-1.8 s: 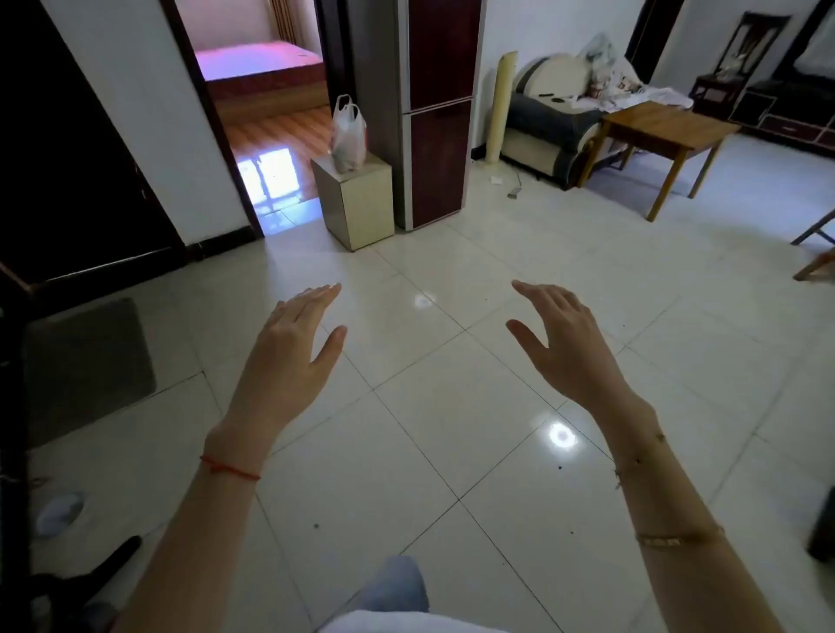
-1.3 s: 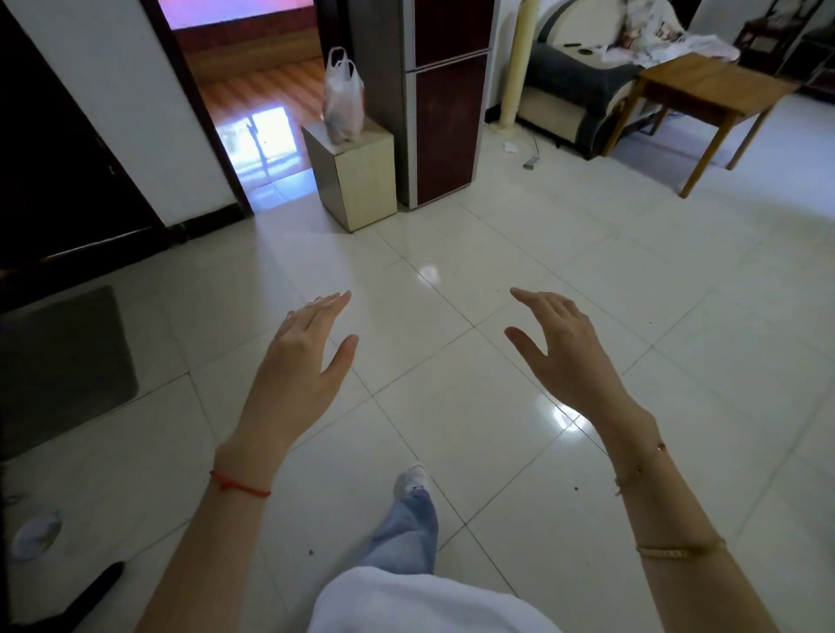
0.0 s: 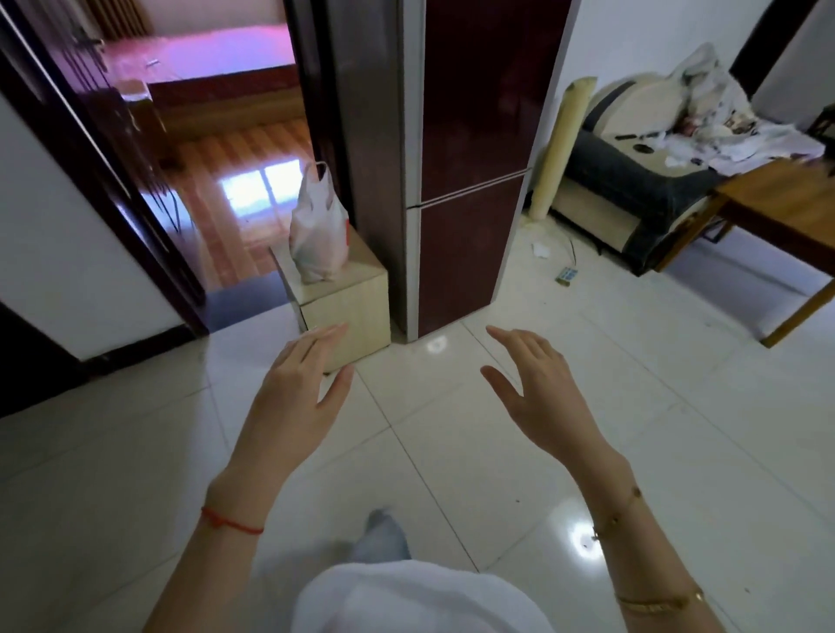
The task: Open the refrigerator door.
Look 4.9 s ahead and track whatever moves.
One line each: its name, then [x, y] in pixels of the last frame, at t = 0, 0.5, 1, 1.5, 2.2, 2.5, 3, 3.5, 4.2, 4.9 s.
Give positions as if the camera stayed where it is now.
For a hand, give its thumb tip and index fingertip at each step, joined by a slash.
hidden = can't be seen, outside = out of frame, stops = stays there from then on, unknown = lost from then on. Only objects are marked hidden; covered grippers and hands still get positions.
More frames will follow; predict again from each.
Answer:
maroon upper refrigerator door: [485, 91] [485, 91] [485, 91] [485, 91] [485, 91] outside [516, 2] [534, 20] [592, 43] [652, 31]
left hand: [353, 368]/[345, 328] [358, 201]/[354, 182] [372, 136]/[365, 127] [396, 98]/[388, 77] [415, 62]/[400, 66] [414, 69]/[402, 71] [432, 75]/[429, 82] [484, 62]/[483, 50] [546, 68]/[551, 42] [648, 84]/[661, 57]
right hand: [485, 369]/[490, 328] [442, 213]/[447, 194] [433, 157]/[438, 144] [431, 78]/[435, 55] [403, 7]/outside [407, 7]/outside [431, 17]/outside [501, 36]/outside [612, 46]/outside [741, 45]/[779, 1]

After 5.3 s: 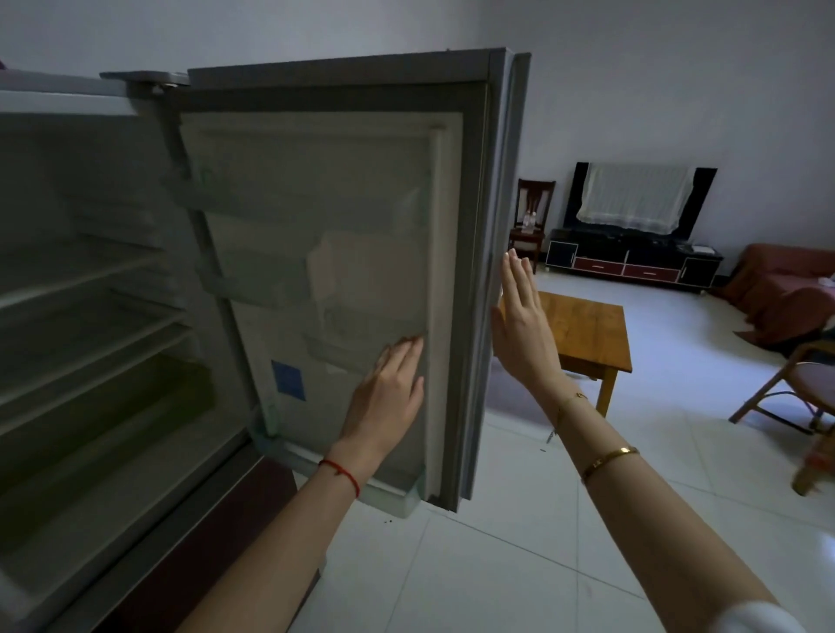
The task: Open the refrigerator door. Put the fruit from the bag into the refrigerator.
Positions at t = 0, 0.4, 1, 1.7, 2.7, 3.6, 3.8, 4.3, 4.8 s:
maroon upper refrigerator door: [355, 281] [357, 263] [342, 245] [332, 251] [302, 392] stops
left hand: [419, 373]/[418, 331] [442, 347]/[443, 313] [461, 312]/[460, 284] [466, 286]/[458, 254] [437, 337]/[417, 310] outside outside outside outside
right hand: [502, 308]/[513, 258] [511, 278]/[518, 233] [496, 249]/[500, 210] [477, 230]/[480, 199] [464, 296]/[452, 268] [359, 512]/[323, 487] [283, 578]/[243, 549] outside outside

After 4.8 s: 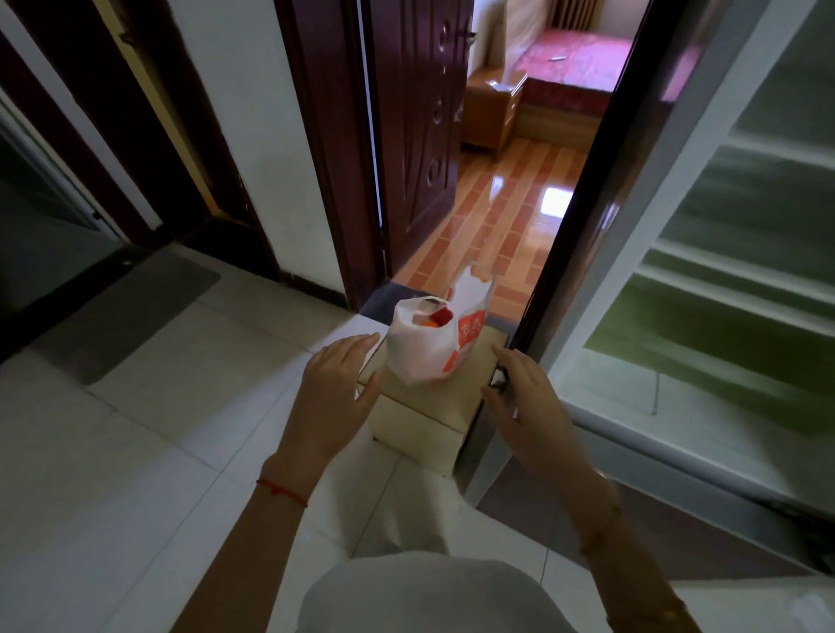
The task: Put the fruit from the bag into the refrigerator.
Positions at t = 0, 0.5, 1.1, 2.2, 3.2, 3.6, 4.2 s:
white plastic bag with red print: [436, 333] [436, 333] [438, 326] [421, 338] [432, 448] [531, 497] [705, 429]
orange: hidden hidden hidden [413, 305] [415, 426] [531, 492] [754, 434]
left hand: [385, 370]/[377, 339] [392, 292]/[393, 270] [430, 293]/[429, 296] [385, 254]/[389, 253] [387, 357]/[407, 344] [526, 418]/[551, 415] [795, 335]/[828, 316]
right hand: [485, 388]/[492, 351] [459, 286]/[471, 265] [471, 258]/[485, 243] [466, 269]/[462, 268] [524, 433]/[523, 410] [712, 527]/[712, 495] outside

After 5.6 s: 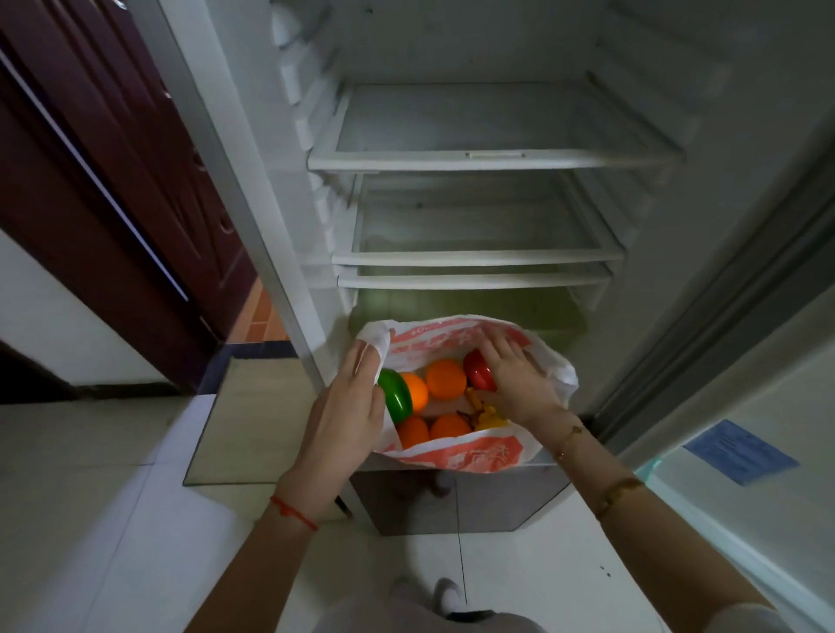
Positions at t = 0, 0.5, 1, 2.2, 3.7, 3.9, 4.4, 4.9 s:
white plastic bag with red print: [463, 395] [458, 397] [460, 390] [476, 382] [490, 393] [488, 394] [488, 394] [476, 397]
orange: [445, 378] [440, 376] [433, 374] [391, 52] [356, 103] stops
orange: [450, 428] [450, 428] [450, 428] [450, 428] [450, 428] [449, 428] [445, 378] [477, 227]
left hand: [376, 382]/[379, 326] [373, 376]/[375, 324] [376, 356]/[383, 304] [378, 307]/[391, 271] [380, 352]/[393, 302] [378, 357]/[393, 305] [380, 347]/[391, 300] [392, 316]/[403, 296]
right hand: [473, 388]/[477, 326] [428, 403]/[439, 344] [427, 408]/[438, 342] [364, 80]/[407, 16] [452, 421]/[442, 398] [452, 437]/[444, 402] [439, 405]/[452, 352] [462, 270]/[483, 197]

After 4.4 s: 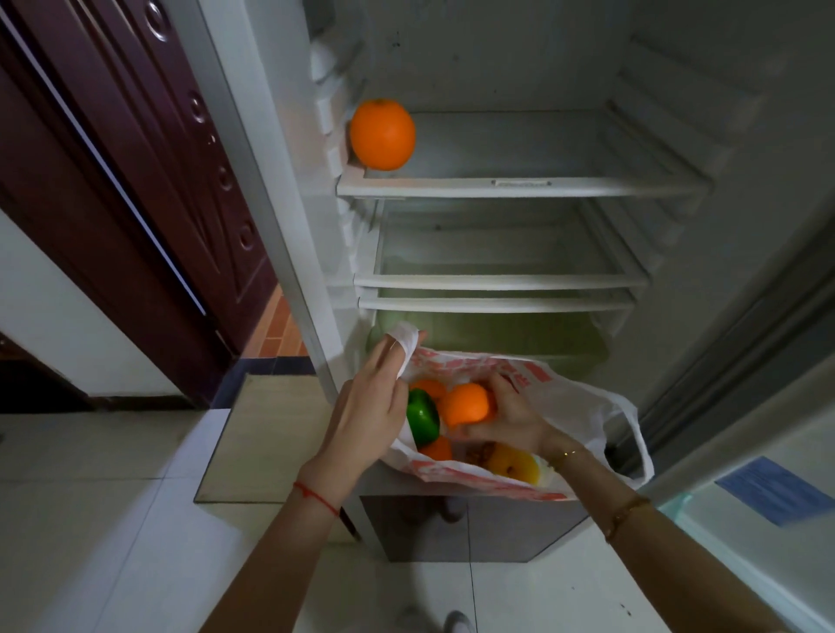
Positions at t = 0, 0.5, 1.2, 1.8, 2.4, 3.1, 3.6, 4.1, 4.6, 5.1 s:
white plastic bag with red print: [511, 424] [498, 426] [511, 414] [500, 419] [508, 414] [494, 402] [497, 417] [505, 422] [514, 421] [513, 416]
orange: [467, 406] [511, 260] [453, 124] [453, 134] stops
orange: [429, 392] [429, 392] [429, 392] [429, 392] [429, 392] [419, 369] [449, 378] [529, 267] [541, 104] [524, 130]
left hand: [402, 373]/[414, 326] [414, 342]/[425, 322] [411, 324]/[420, 289] [406, 338]/[426, 297] [402, 361]/[411, 314] [397, 355]/[403, 312] [406, 356]/[416, 313] [431, 341]/[444, 317] [427, 333]/[442, 301] [424, 336]/[444, 306]
right hand: [458, 432]/[470, 377] [489, 300]/[509, 228] [433, 158]/[473, 86] [461, 175]/[490, 153] [446, 388]/[444, 381] [410, 384]/[426, 379] [437, 389]/[446, 373] [502, 272]/[521, 252] [529, 86]/[566, 82] [516, 116]/[566, 101]

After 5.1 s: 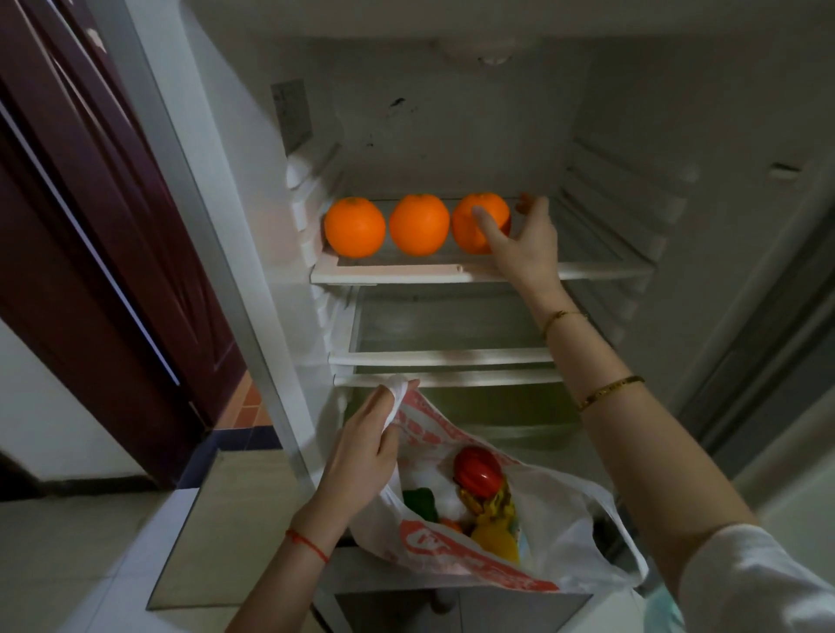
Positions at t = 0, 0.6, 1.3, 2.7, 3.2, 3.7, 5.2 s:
white plastic bag with red print: [489, 502] [491, 523] [493, 518] [503, 512] [500, 510] [502, 525] [509, 519]
orange: [451, 526] [451, 526] [435, 554] [560, 230] [540, 232] stops
yellow apple: [496, 540] [496, 540] [496, 540] [496, 540] [496, 540] [496, 540] [589, 270]
left hand: [396, 418]/[415, 386] [390, 470]/[406, 415] [389, 484]/[407, 424] [418, 420]/[430, 396] [417, 421]/[428, 387] [411, 454]/[424, 437] [433, 426]/[451, 378]
right hand: [474, 210]/[519, 195] [448, 512]/[448, 498] [428, 557]/[439, 507] [543, 237]/[581, 207] [527, 237]/[569, 208] [463, 477]/[464, 477] [583, 278]/[611, 256]

